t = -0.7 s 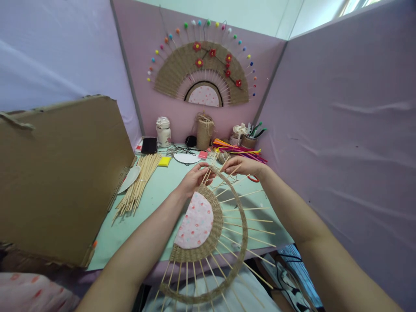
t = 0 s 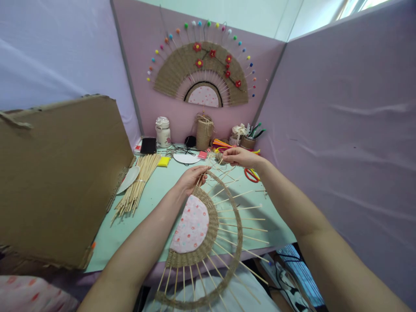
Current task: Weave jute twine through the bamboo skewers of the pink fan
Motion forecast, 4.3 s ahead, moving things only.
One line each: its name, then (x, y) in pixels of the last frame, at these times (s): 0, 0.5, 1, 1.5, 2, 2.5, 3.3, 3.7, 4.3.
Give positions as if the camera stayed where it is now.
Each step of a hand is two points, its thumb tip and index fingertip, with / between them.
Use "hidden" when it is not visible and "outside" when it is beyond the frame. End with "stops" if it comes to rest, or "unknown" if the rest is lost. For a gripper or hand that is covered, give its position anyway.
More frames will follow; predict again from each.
strand of jute twine: (221, 159) (224, 161) (220, 178) (221, 179) (222, 177) (222, 176) (222, 176) (221, 176) (225, 177)
left hand: (209, 167)/(210, 168) (203, 164)/(208, 165) (205, 169)/(211, 166) (206, 170)/(213, 165) (207, 176)/(212, 163) (207, 177)/(212, 164) (206, 175)/(211, 160) (208, 176)/(210, 160) (209, 180)/(209, 159)
right hand: (222, 158)/(223, 161) (228, 154)/(225, 162) (228, 165)/(222, 177) (237, 163)/(222, 178) (241, 163)/(223, 177) (242, 164)/(223, 176) (243, 164)/(223, 176) (243, 166)/(222, 177) (246, 167)/(225, 177)

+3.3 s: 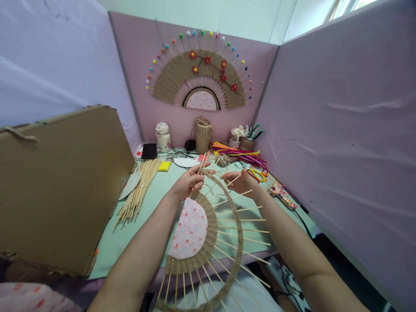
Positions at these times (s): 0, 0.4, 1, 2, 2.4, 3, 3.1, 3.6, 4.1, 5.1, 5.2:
pink fan with bamboo skewers: (207, 239) (206, 239) (206, 240) (206, 240) (207, 241) (204, 241) (204, 240) (199, 232) (197, 230) (194, 224) (194, 225)
strand of jute twine: (222, 179) (220, 179) (224, 179) (231, 194) (232, 195) (232, 197) (233, 197) (247, 187) (243, 190) (227, 193) (227, 194)
left hand: (205, 178)/(210, 163) (207, 180)/(208, 163) (208, 183)/(208, 162) (207, 183)/(207, 161) (202, 188)/(220, 180) (196, 182)/(217, 175) (197, 182)/(216, 174) (195, 173)/(209, 168) (192, 172)/(203, 164) (184, 166)/(196, 159) (186, 166)/(196, 158)
right hand: (242, 166)/(222, 178) (242, 168)/(221, 179) (244, 169)/(224, 180) (255, 185)/(231, 194) (256, 187)/(231, 196) (256, 192)/(231, 199) (255, 189)/(233, 199) (256, 185)/(248, 188) (255, 183)/(245, 189) (243, 185)/(225, 196) (241, 185)/(225, 195)

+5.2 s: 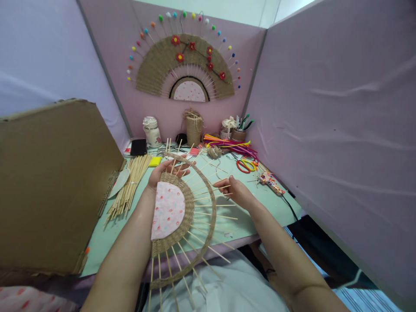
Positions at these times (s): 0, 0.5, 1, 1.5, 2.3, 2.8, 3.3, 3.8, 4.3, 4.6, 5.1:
pink fan with bamboo skewers: (185, 217) (184, 216) (183, 215) (181, 211) (181, 209) (184, 224) (171, 173) (169, 179) (168, 181) (168, 181) (167, 174)
strand of jute twine: (216, 185) (218, 183) (225, 182) (218, 183) (214, 184) (215, 188) (206, 154) (207, 163) (209, 166) (207, 167) (209, 162)
left hand: (173, 160)/(184, 152) (173, 160)/(185, 154) (171, 159)/(182, 153) (166, 158)/(176, 152) (168, 159)/(176, 156) (170, 203)/(171, 199) (157, 159)/(161, 154) (157, 165)/(160, 163) (157, 168)/(159, 165) (157, 168)/(158, 166) (152, 164)/(153, 161)
right hand: (228, 175)/(214, 186) (225, 179)/(218, 185) (232, 183)/(225, 184) (227, 175)/(220, 185) (207, 186)/(205, 187) (210, 194)/(209, 196) (202, 153)/(199, 154) (207, 162)/(205, 162) (213, 160)/(206, 165) (210, 162)/(206, 166) (213, 159)/(207, 159)

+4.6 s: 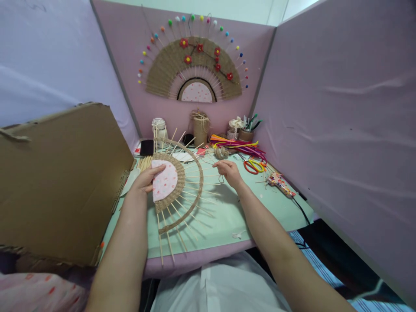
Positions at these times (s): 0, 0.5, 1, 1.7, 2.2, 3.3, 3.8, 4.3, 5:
pink fan with bamboo skewers: (177, 180) (176, 174) (174, 175) (177, 172) (178, 171) (178, 174) (177, 174) (176, 170) (179, 170)
left hand: (166, 168)/(167, 165) (162, 163)/(162, 160) (161, 163)/(162, 159) (164, 162)/(165, 158) (163, 162)/(164, 158) (165, 163)/(166, 160) (165, 164)/(164, 161) (161, 162)/(160, 159) (165, 161)/(165, 158)
right hand: (219, 162)/(214, 166) (221, 159)/(215, 159) (219, 161)/(216, 161) (207, 173)/(203, 171) (211, 170)/(207, 166) (216, 168)/(212, 165) (217, 169)/(210, 168) (218, 165)/(215, 159) (209, 175)/(206, 172)

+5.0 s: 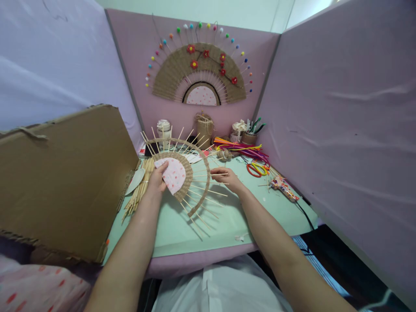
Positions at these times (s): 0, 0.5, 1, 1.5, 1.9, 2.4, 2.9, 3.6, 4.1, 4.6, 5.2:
pink fan with bamboo skewers: (183, 171) (180, 169) (179, 169) (178, 168) (176, 165) (181, 166) (183, 169) (192, 162) (178, 155) (175, 153) (171, 154)
ball of jute twine: (225, 155) (225, 155) (225, 155) (225, 155) (225, 155) (225, 155) (225, 155) (225, 155) (225, 155) (224, 153) (262, 159)
strand of jute twine: (213, 172) (213, 170) (216, 170) (217, 167) (217, 167) (211, 176) (211, 176) (218, 172) (224, 154) (229, 140) (239, 110)
left hand: (170, 162)/(169, 158) (165, 161)/(165, 159) (164, 161)/(162, 158) (163, 161)/(161, 158) (160, 160)/(157, 157) (165, 160)/(163, 156) (169, 164)/(171, 160) (186, 171)/(187, 166) (179, 172)/(177, 163) (175, 171)/(173, 165) (170, 166)/(171, 163)
right hand: (212, 177)/(210, 173) (216, 173)/(212, 171) (219, 171)/(215, 170) (222, 167)/(217, 167) (220, 168)/(219, 166) (214, 178)/(209, 176) (211, 177)/(208, 174) (219, 170)/(217, 170) unknown

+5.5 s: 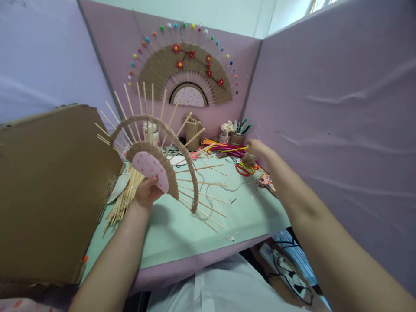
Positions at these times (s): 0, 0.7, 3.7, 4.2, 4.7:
pink fan with bamboo skewers: (159, 157) (159, 157) (151, 154) (155, 155) (160, 157)
ball of jute twine: (248, 160) (234, 152) (220, 154) (220, 154) hidden
strand of jute twine: (217, 150) (209, 188) (234, 193) (234, 199) (235, 205)
left hand: (159, 172)/(159, 167) (159, 173)/(160, 167) (149, 170)/(150, 163) (153, 170)/(153, 162) (158, 172)/(157, 163)

